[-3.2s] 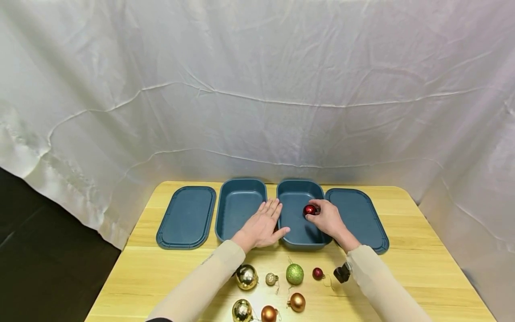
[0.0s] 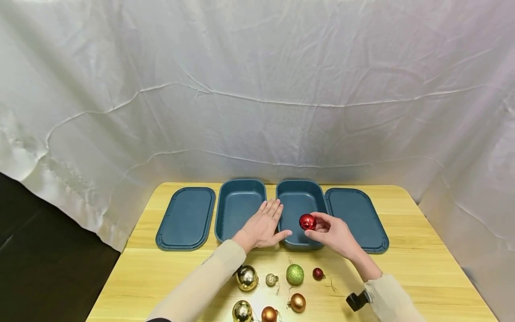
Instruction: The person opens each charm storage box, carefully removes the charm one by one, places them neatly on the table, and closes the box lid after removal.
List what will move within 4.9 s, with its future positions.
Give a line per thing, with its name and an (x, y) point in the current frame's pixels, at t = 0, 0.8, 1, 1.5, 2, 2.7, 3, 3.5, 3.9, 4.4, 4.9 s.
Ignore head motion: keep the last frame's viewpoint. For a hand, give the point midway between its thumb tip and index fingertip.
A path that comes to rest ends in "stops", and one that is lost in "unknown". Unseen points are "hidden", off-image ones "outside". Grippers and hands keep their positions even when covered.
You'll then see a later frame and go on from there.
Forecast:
large shiny red ball ornament: (307, 223) (314, 244) (315, 252) (319, 269) (322, 287) (322, 295) (322, 298) (322, 300) stops
right hand: (309, 224) (315, 245) (316, 253) (320, 269) (323, 286) (323, 295) (323, 299) stops

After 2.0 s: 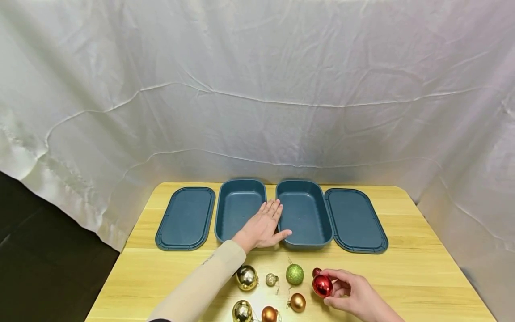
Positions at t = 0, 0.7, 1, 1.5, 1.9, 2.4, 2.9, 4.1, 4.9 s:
large shiny red ball ornament: (323, 286) (323, 294) (323, 298) (323, 299) (324, 300) (325, 300) (326, 301) (331, 319) (331, 319)
right hand: (323, 286) (323, 295) (323, 299) (324, 301) (324, 301) (325, 301) (325, 300) (325, 270) (309, 245)

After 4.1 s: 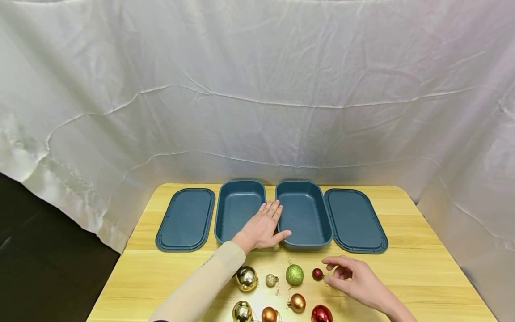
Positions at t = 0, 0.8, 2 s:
right hand: (325, 270) (308, 245) unknown

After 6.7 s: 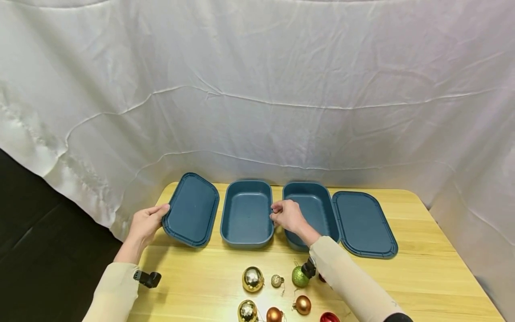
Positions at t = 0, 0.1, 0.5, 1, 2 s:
blue plastic box lid: (192, 209) (192, 209) (194, 208) (201, 202) hidden
left hand: (171, 205) (172, 204) (176, 200) (185, 195) unknown

